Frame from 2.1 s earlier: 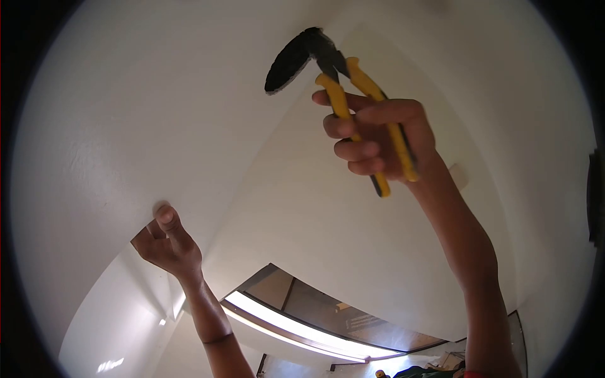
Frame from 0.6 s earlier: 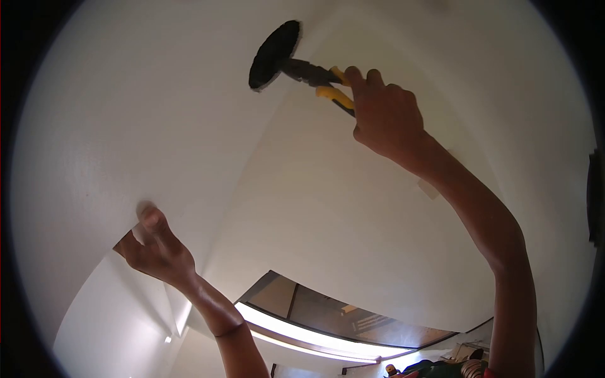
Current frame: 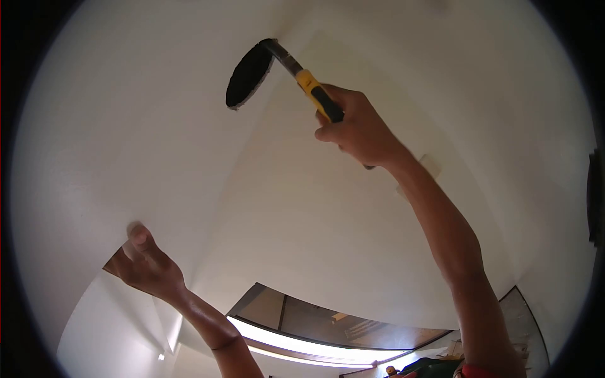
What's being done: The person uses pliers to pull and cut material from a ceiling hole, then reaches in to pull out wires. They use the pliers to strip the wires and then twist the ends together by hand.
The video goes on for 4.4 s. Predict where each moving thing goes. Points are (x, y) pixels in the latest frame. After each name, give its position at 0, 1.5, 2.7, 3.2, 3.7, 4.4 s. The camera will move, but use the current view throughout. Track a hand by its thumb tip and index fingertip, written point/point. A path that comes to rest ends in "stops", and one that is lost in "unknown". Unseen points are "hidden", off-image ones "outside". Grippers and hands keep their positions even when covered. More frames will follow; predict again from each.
yellow-and-black handled pliers: (312, 88) (291, 122) (287, 102) (290, 117) (436, 207) (450, 225)
left hand: (138, 223)/(121, 223) (132, 231)/(119, 230) (128, 230)/(105, 228) (128, 228)/(101, 227) (248, 90)/(240, 69) (249, 36)/(250, 42)
right hand: (323, 136)/(310, 109) (295, 139)/(281, 141) (314, 126)/(301, 97) (323, 149)/(311, 112) (444, 239)/(442, 201) (457, 254)/(458, 223)

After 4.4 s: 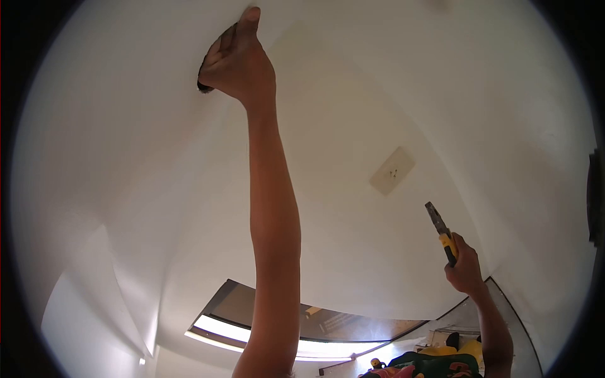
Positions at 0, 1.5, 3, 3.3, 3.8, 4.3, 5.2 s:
yellow-and-black handled pliers: (445, 237) (465, 272) (491, 302) (491, 303) (491, 302) (392, 270) (376, 293)
left hand: (255, 14)/(254, 22) (221, 77)/(230, 76) (246, 100)/(253, 94) (247, 101)/(255, 92) (262, 124)/(272, 106) (399, 266)/(406, 260) (375, 282)/(372, 279)
right hand: (451, 265)/(453, 236) (461, 293)/(472, 273) (480, 309)/(484, 306) (481, 309)/(484, 310) (482, 311)/(486, 309) (397, 290)/(402, 262) (242, 58)/(240, 63)

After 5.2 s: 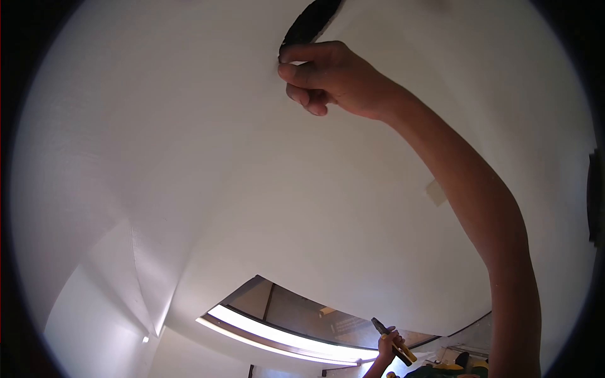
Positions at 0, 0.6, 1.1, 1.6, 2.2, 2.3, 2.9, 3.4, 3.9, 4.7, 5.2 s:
yellow-and-black handled pliers: (393, 342) (393, 341) (421, 355) outside outside outside outside outside hidden hidden hidden
left hand: (396, 332)/(393, 327) (398, 331)/(396, 328) (405, 351)/(424, 349) outside outside outside outside outside outside (402, 354)/(406, 351) (388, 364)/(391, 360)
right hand: (280, 72)/(278, 78) (372, 152)/(378, 156) (410, 360)/(420, 356) outside outside outside outside outside outside (236, 176)/(223, 169) (183, 129)/(180, 123)

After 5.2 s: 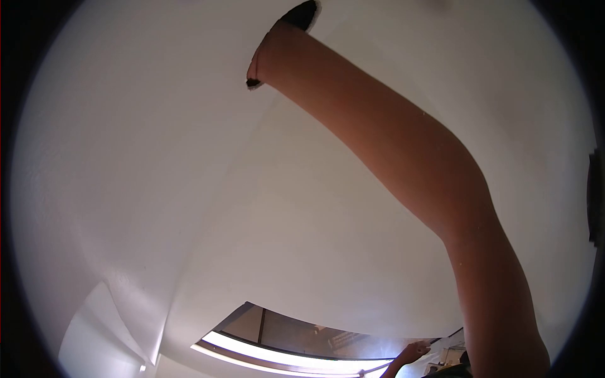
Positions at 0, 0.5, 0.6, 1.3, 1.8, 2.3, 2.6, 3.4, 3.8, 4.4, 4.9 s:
red-and-white wires in orange conduit: hidden (263, 54) (260, 68) (280, 58) (300, 49) (346, 79) (362, 75) (396, 96) (418, 144) (428, 189) (424, 196)
left hand: (429, 349)/(429, 345) (428, 354)/(428, 350) (427, 352)/(427, 349) (439, 352)/(439, 347) (445, 323)/(446, 318) (326, 86)/(288, 58) (332, 58)/(319, 39) (377, 103)/(370, 98) (441, 178)/(435, 187) (414, 251)/(421, 226) (400, 249)/(396, 239)
right hand: (200, 35)/(197, 32) (238, 18)/(233, 24) (241, 37)/(236, 45) (297, 9)/(285, 18) (326, 24)/(307, 24) (337, 57)/(336, 66) (361, 44)/(350, 61) (416, 84)/(396, 70) (424, 118)/(414, 121) (435, 128)/(445, 157) (433, 143)/(419, 147)

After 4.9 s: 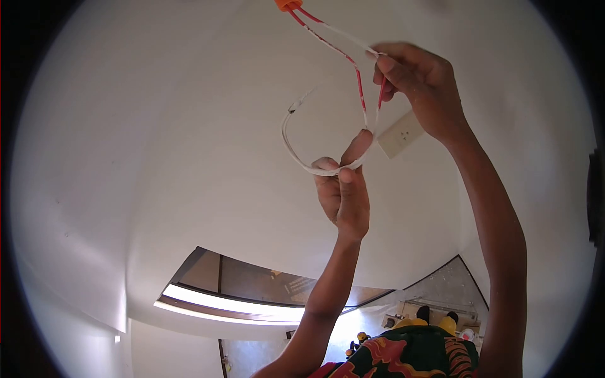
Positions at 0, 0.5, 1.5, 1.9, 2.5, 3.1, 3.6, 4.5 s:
red-and-white wires in orange conduit: (372, 113) (377, 127) (337, 142) (352, 137) (386, 112) (383, 130) (363, 139) (366, 133)
left hand: (343, 173)/(338, 160) (374, 178)/(369, 187) (379, 193)/(381, 208) (409, 196)/(396, 177) (325, 164)/(322, 140) (359, 131)/(349, 108) (316, 95)/(340, 105) (288, 97)/(329, 115)
right hand: (385, 58)/(370, 64) (385, 59)/(376, 73) (417, 111)/(415, 109) (379, 177)/(396, 143) (409, 97)/(381, 116) (404, 123)/(380, 139) (377, 142)/(369, 140) (385, 131)/(370, 146)

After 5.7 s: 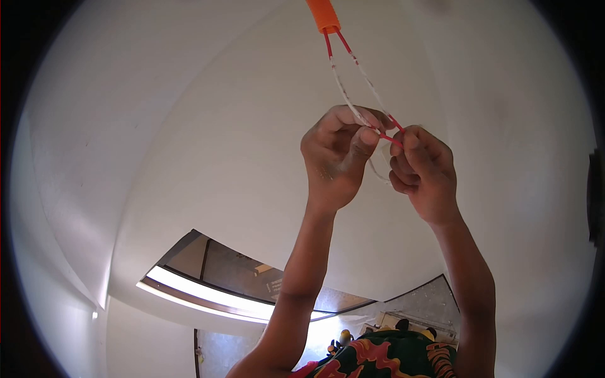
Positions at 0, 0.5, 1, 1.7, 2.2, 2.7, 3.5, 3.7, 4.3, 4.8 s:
red-and-white wires in orange conduit: (389, 135) (375, 139) (366, 134) (417, 138) (383, 144) (390, 142) (347, 174) (333, 185) (310, 192) (339, 179)
left hand: (376, 128)/(375, 125) (334, 121)/(347, 114) (353, 75)/(360, 80) (406, 205)/(407, 171) (399, 240)/(402, 248) (394, 235)/(399, 243) (366, 229)/(377, 223) (371, 231)/(373, 216) (339, 229)/(341, 212) (361, 227)/(357, 219)
right hand: (415, 130)/(395, 154) (387, 145)/(384, 152) (371, 151)/(380, 145) (444, 164)/(418, 180) (414, 216)/(400, 198) (412, 223)/(409, 224) (399, 244)/(402, 241) (369, 249)/(381, 243) (378, 252)/(383, 250) (360, 236)/(370, 220)

